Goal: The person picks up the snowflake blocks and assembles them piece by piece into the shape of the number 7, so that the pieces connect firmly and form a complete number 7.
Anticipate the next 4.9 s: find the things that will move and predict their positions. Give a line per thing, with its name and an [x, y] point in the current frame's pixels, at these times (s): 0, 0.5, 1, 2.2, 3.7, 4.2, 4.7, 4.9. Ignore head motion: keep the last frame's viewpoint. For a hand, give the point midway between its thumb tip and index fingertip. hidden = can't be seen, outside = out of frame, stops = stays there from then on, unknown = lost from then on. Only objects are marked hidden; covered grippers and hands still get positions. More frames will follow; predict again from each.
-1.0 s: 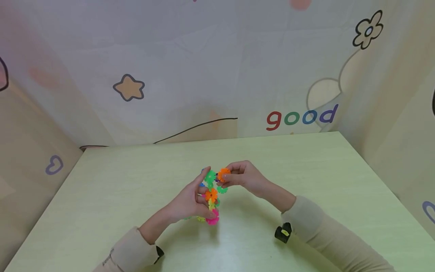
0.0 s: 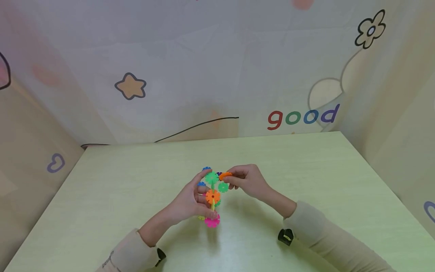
multicolored snowflake block chain: [213, 197] [214, 198] [214, 197] [199, 199] [195, 194] [197, 194] [203, 197] [204, 197]
orange snowflake block: [225, 175] [225, 177] [223, 176] [208, 178] [205, 174] [207, 173] [212, 175] [213, 175]
green snowflake block: [224, 187] [224, 187] [224, 187] [224, 187] [225, 185] [227, 180] [228, 177] [229, 176]
left hand: [218, 185] [220, 187] [218, 186] [206, 177] [202, 174] [204, 174] [208, 175] [209, 176]

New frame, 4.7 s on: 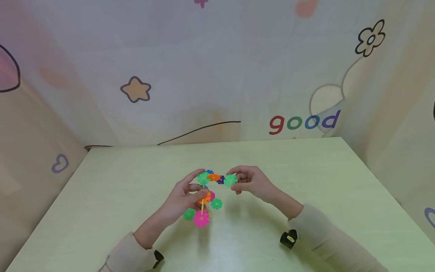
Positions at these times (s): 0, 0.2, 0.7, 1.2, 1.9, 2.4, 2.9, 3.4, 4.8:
orange snowflake block: [214, 178] [215, 177] [217, 177] [216, 179] [211, 176] [209, 176] stops
green snowflake block: [230, 180] [231, 178] [228, 176] [227, 178] [222, 176] [219, 176] stops
purple snowflake block: [221, 180] [221, 180] [221, 180] [221, 180] [221, 180] [221, 180] [221, 180] [223, 180] [235, 175]
right hand: [230, 178] [230, 176] [227, 175] [224, 176] [232, 164] [225, 169] [223, 173] [226, 177] [234, 173]

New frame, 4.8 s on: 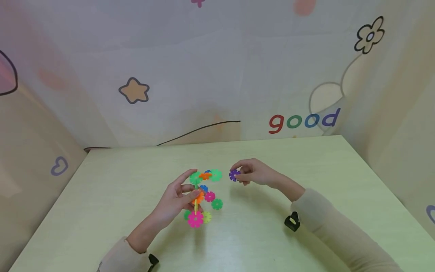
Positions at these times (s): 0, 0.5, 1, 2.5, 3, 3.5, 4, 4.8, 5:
multicolored snowflake block chain: [198, 198] [199, 198] [202, 199] [199, 209] [192, 208] [182, 211] [179, 211] stops
orange snowflake block: [205, 176] [208, 178] [209, 178] [206, 187] [199, 186] [189, 188] stops
green snowflake block: [215, 175] [217, 177] [220, 178] [216, 188] [209, 185] [200, 187] stops
purple snowflake block: [235, 175] [237, 176] [235, 178] [226, 187] [218, 185] [210, 186] [209, 188] stops
left hand: [203, 178] [205, 178] [207, 179] [218, 184] [210, 182] [201, 184] stops
right hand: [234, 173] [236, 173] [234, 175] [228, 187] [227, 183] [224, 171] [216, 160] [211, 171] [214, 171]

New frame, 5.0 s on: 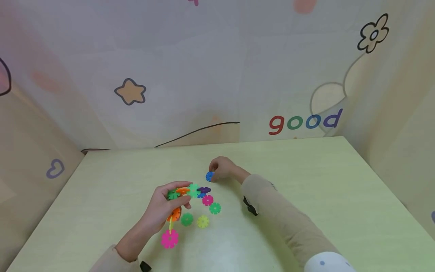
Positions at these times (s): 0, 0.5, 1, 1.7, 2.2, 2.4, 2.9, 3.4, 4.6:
multicolored snowflake block chain: [175, 214] [177, 212] [179, 210] [184, 207] [188, 205] [189, 205] [191, 205] [188, 205] [185, 208]
orange snowflake block: [183, 190] [184, 189] [186, 187] [189, 183] [193, 182] [195, 183] [197, 183] [193, 183] [193, 184]
green snowflake block: [194, 190] [195, 188] [197, 187] [200, 183] [204, 182] [206, 182] [208, 182] [204, 181] [203, 184]
purple snowflake block: [204, 190] [206, 188] [207, 186] [210, 181] [214, 180] [216, 181] [217, 180] [214, 182] [214, 183]
blue snowflake block: [210, 176] [215, 176] [223, 176] [232, 176] [233, 180] [232, 181] [229, 182] [225, 184] [225, 185]
left hand: [196, 186] [198, 185] [199, 183] [201, 179] [205, 179] stops
right hand: [213, 173] [216, 172] [223, 171] [232, 171] [234, 175] [233, 175] [227, 176] [223, 179] [223, 179]

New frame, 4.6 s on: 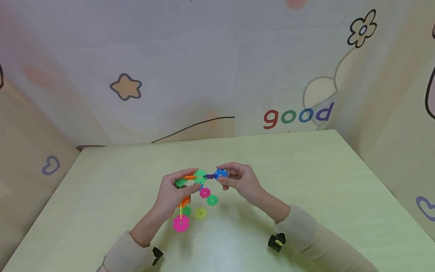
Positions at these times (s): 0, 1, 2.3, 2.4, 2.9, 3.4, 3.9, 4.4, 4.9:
multicolored snowflake block chain: [184, 201] [181, 203] [174, 197] [173, 196] [172, 190] [172, 189] [173, 191] stops
orange snowflake block: [190, 178] [189, 179] [179, 174] [179, 173] [176, 169] [176, 168] [178, 170] stops
green snowflake block: [200, 177] [199, 179] [190, 173] [190, 172] [186, 167] [186, 167] [188, 168] [189, 170] [191, 171]
purple snowflake block: [211, 176] [210, 178] [200, 172] [200, 171] [196, 166] [195, 165] [197, 166] [198, 169] [200, 170]
blue snowflake block: [222, 175] [220, 177] [211, 172] [209, 171] [206, 166] [204, 165] [207, 166] [209, 168] [210, 169]
green snowflake block: [212, 200] [212, 200] [212, 200] [212, 200] [212, 200] [211, 200] [216, 204] [221, 193] [224, 181]
left hand: [203, 174] [203, 176] [193, 170] [192, 169] [190, 165] [189, 164] [191, 166] stops
right hand: [219, 172] [219, 174] [221, 178] [221, 180] [217, 192] [214, 197] [220, 198] [223, 189] [227, 178]

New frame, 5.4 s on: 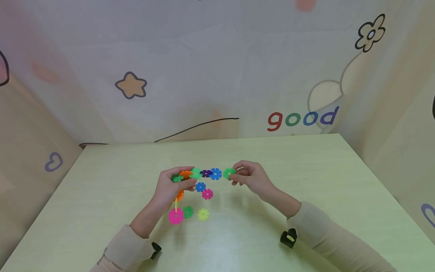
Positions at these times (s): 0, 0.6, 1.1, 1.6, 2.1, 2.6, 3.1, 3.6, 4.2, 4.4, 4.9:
multicolored snowflake block chain: [179, 196] [180, 197] [179, 198] [177, 196] [176, 193] [177, 190] [176, 188] [175, 187] [174, 189] stops
orange snowflake block: [186, 175] [187, 175] [187, 177] [183, 175] [183, 172] [184, 169] [183, 167] [181, 167] [181, 169] stops
green snowflake block: [196, 174] [198, 175] [197, 177] [194, 174] [193, 170] [194, 168] [192, 166] [190, 166] [190, 167] stops
purple snowflake block: [206, 174] [207, 175] [207, 178] [204, 174] [203, 170] [203, 167] [201, 165] [199, 166] [199, 167] stops
blue snowflake block: [215, 174] [217, 176] [216, 179] [213, 174] [212, 170] [212, 168] [210, 165] [208, 165] [208, 167] stops
green snowflake block: [230, 174] [228, 175] [225, 178] [223, 174] [222, 169] [221, 167] [219, 165] [218, 164] [218, 166] stops
yellow snowflake block: [203, 215] [203, 215] [203, 215] [203, 215] [203, 215] [203, 215] [203, 215] [205, 216] [213, 214] [217, 211] [223, 203]
right hand: [232, 172] [229, 174] [226, 178] [226, 175] [225, 187] [216, 202] [208, 206] [207, 210] [213, 210] [216, 208] [223, 200]

